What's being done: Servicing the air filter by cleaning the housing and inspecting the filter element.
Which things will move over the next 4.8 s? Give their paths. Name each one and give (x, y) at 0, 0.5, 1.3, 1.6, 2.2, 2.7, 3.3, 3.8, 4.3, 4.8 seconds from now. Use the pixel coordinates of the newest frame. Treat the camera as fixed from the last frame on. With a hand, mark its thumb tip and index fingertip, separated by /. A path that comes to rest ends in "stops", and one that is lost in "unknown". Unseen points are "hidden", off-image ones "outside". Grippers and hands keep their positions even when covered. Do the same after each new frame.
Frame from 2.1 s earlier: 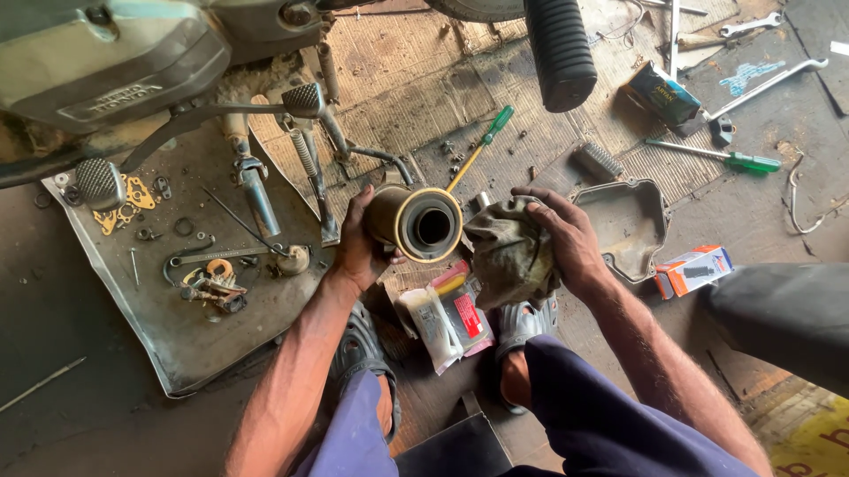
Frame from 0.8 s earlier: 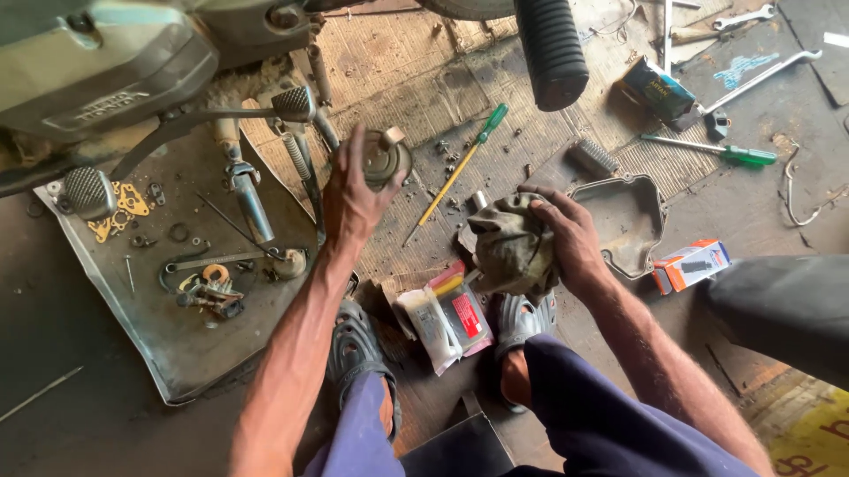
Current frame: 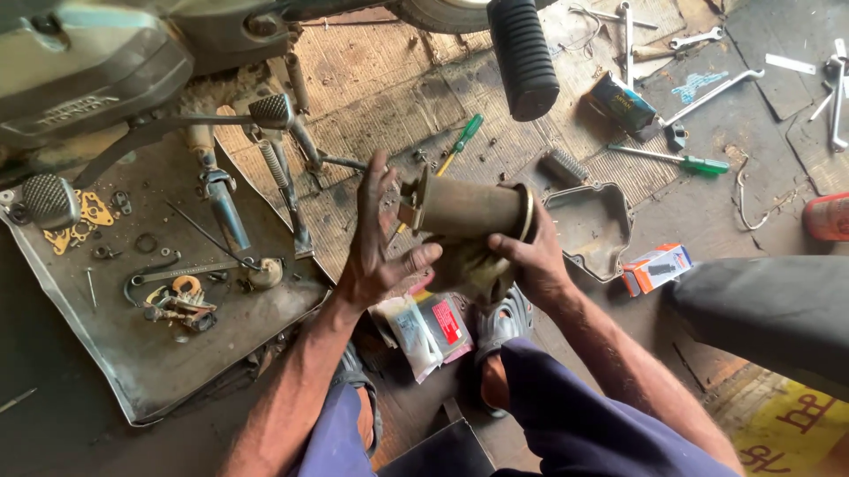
cylindrical metal air filter: (467, 208) (475, 223) (500, 228) (492, 228) (488, 230) (470, 260) (483, 222) (487, 249) (471, 252) (463, 257)
dirty olive-grey rag: (471, 268) (428, 182) (438, 245) (435, 243) (428, 229) (407, 270) (387, 210) (441, 236) (392, 208) (466, 231)
left hand: (432, 251)/(389, 162) (392, 218)/(400, 201) (472, 297)/(455, 215) (472, 283)/(451, 226) (465, 291)/(442, 215) (428, 250)/(437, 246) (378, 227)/(386, 207) (443, 237)/(442, 227) (399, 224)/(405, 214) (435, 262)/(459, 227)
right hand: (490, 246)/(495, 190) (483, 275)/(521, 193) (505, 251)/(528, 170) (485, 255)/(494, 200) (475, 273)/(476, 187) (469, 297)/(458, 220) (503, 210)/(465, 207) (484, 240)/(461, 238) (488, 214)/(442, 225) (479, 215)/(446, 213)

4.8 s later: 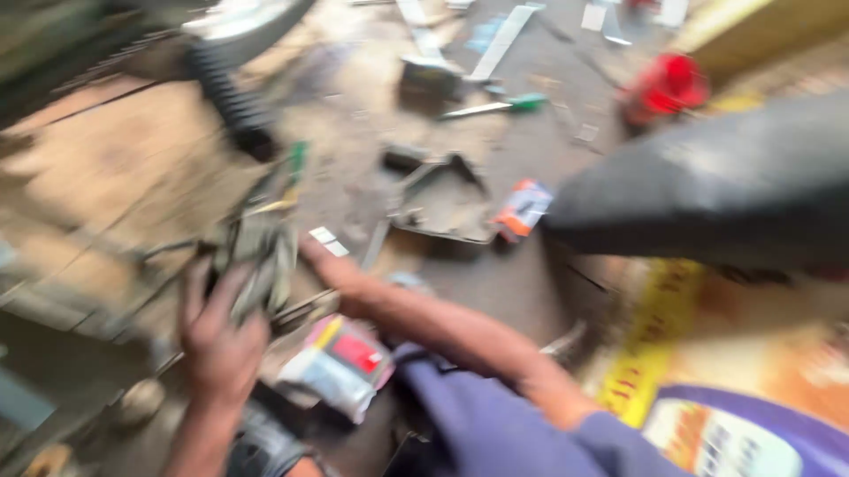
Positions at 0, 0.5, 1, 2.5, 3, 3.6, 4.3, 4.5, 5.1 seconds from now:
cylindrical metal air filter: (300, 276) (244, 286) (420, 235) (519, 351) (403, 289) (247, 372) (288, 272) (272, 288) (269, 292)
dirty olive-grey rag: (255, 265) (160, 338) (282, 379) (331, 376) (339, 382) stops
wire brush with red handle: hidden (576, 312) (576, 312) (565, 318) (456, 327) (38, 364) (131, 338) (117, 334) (105, 347)
left hand: (249, 310)/(249, 264) (213, 340)/(215, 319) (287, 354)/(287, 329) (316, 346)/(309, 320) (282, 308)/(316, 306) (195, 343)/(234, 323) (223, 359)/(208, 349) (205, 362)/(189, 347) (182, 364)/(202, 346)
right hand: (286, 230)/(257, 244) (238, 268)/(222, 282) (407, 253)/(411, 216) (539, 370)/(505, 331) (401, 302)/(371, 252) (257, 405)/(205, 444) (282, 287)/(290, 251) (279, 315)/(275, 252) (288, 337)/(289, 263)

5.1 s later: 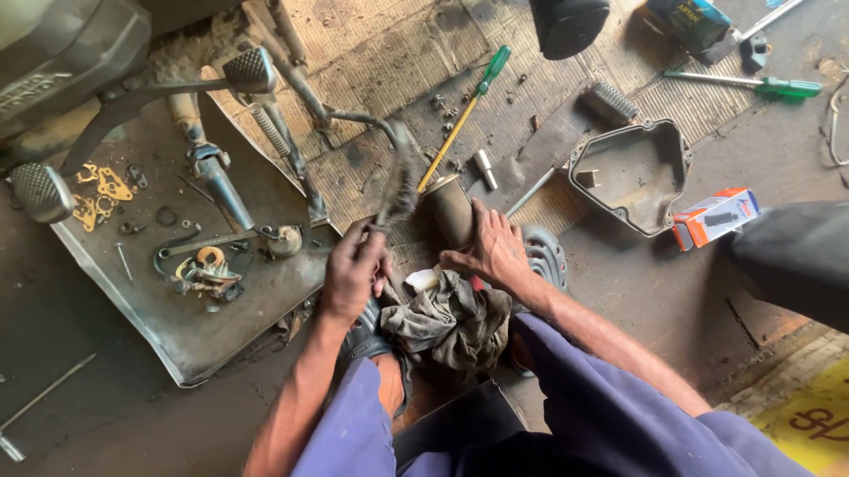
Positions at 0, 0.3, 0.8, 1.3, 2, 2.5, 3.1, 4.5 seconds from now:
wire brush with red handle: (393, 196) (450, 198) (448, 181) (444, 185) (438, 191) (423, 180) (473, 204) (474, 212)
left hand: (377, 233)/(392, 227) (425, 242)/(428, 209) (429, 230)/(435, 197) (439, 244)/(449, 212) (424, 219)/(423, 213) (410, 223)/(408, 195) (443, 229)/(440, 209) (441, 229)/(438, 204)
right hand: (443, 260)/(479, 197) (447, 264)/(474, 192) (450, 245)/(492, 193) (453, 245)/(491, 192) (454, 243)/(490, 186) (478, 245)/(510, 187) (473, 249)/(503, 186) (468, 252)/(499, 189)

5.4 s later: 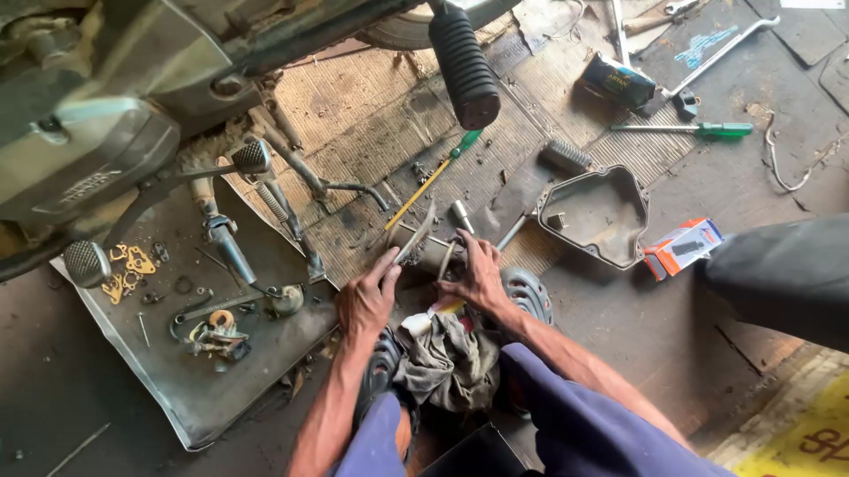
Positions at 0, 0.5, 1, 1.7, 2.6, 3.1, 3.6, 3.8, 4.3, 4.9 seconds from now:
cylindrical metal air filter: (424, 252) (427, 251) (427, 256) (430, 265) (422, 259) (421, 263) (421, 272) (429, 256) (425, 265) (429, 260)
wire brush with red handle: (414, 241) (394, 237) (403, 241) (415, 246) (425, 253) (391, 249) (428, 251) (414, 242) (435, 257) (398, 246)
left hand: (402, 272)/(400, 252) (386, 270)/(380, 250) (391, 275)/(387, 254) (408, 272)/(406, 251) (409, 284)/(406, 263) (380, 284)/(375, 270) (411, 284)/(408, 261) (405, 285)/(400, 261) (419, 288)/(416, 261) (391, 278)/(385, 253)
right hand: (440, 289)/(460, 231) (446, 283)/(460, 236) (451, 292)/(459, 239) (443, 299)/(454, 241) (444, 299)/(451, 238) (439, 296)/(453, 238) (439, 305)/(447, 246) (440, 291)/(451, 238) (447, 290)/(462, 229) (441, 290)/(462, 229)

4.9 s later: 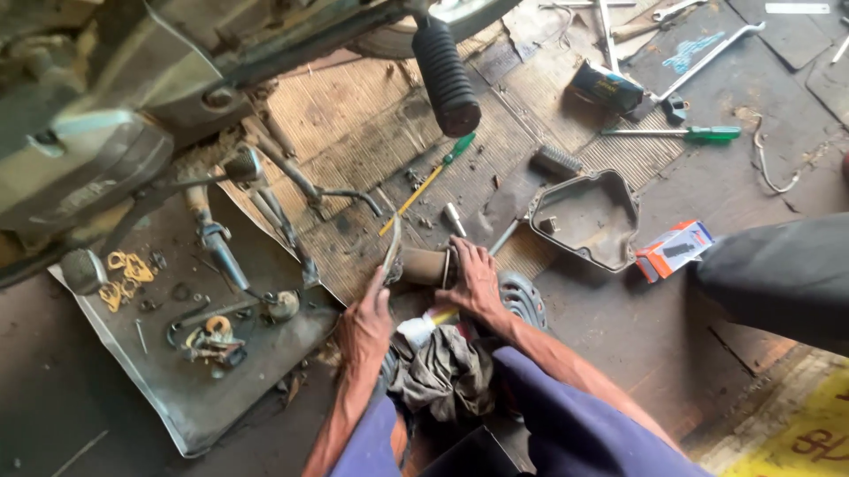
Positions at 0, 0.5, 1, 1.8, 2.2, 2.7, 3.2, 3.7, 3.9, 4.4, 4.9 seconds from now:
cylindrical metal air filter: (423, 266) (421, 269) (420, 268) (425, 262) (425, 257) (429, 273) (427, 263) (424, 249) (415, 243) (431, 238) (413, 237)
wire brush with red handle: (391, 254) (403, 251) (383, 257) (423, 258) (405, 253) (388, 268) (412, 262) (425, 240) (380, 238) (397, 224) (398, 218)
left hand: (385, 286)/(378, 262) (392, 291)/(387, 263) (388, 293)/(386, 281) (414, 304)/(408, 273) (397, 290)/(393, 266) (383, 288)/(376, 267) (394, 277)/(388, 251) (398, 277)/(395, 252) (380, 265)/(374, 242) (398, 258)/(389, 232) (381, 256)/(375, 235)
right hand: (436, 296)/(455, 234) (434, 298)/(453, 239) (431, 297)/(452, 239) (443, 290)/(454, 231) (440, 290)/(453, 230) (445, 292)/(458, 232) (441, 295)/(451, 235) (446, 283)/(451, 227) (437, 273)/(441, 217) (440, 262)/(448, 205) (429, 265)/(426, 215)

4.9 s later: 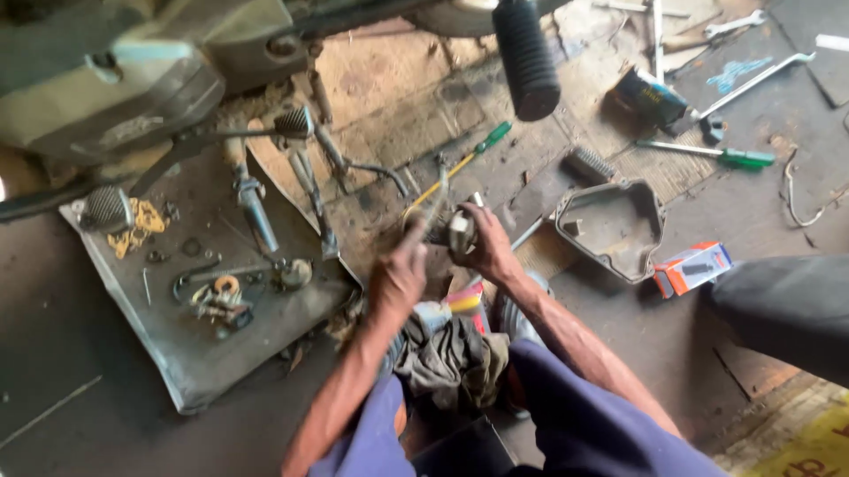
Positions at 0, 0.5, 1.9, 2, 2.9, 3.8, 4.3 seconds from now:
cylindrical metal air filter: (443, 229) (440, 238) (446, 243) (446, 252) (434, 245) (430, 248) (432, 256)
wire brush with red handle: (432, 208) (438, 228) (419, 228) (426, 239) (429, 229) (400, 244) (400, 230)
left hand: (411, 244)/(406, 221) (420, 253)/(416, 228) (411, 271)/(408, 242) (413, 276)/(411, 247) (418, 274)/(413, 249) (408, 267)/(403, 243) (389, 257)/(383, 233)
right hand: (454, 260)/(461, 209) (458, 266)/(461, 215) (457, 276)/(463, 221) (457, 278)/(470, 223) (447, 270)/(462, 218) (442, 286)/(455, 223) (448, 289)/(455, 222)

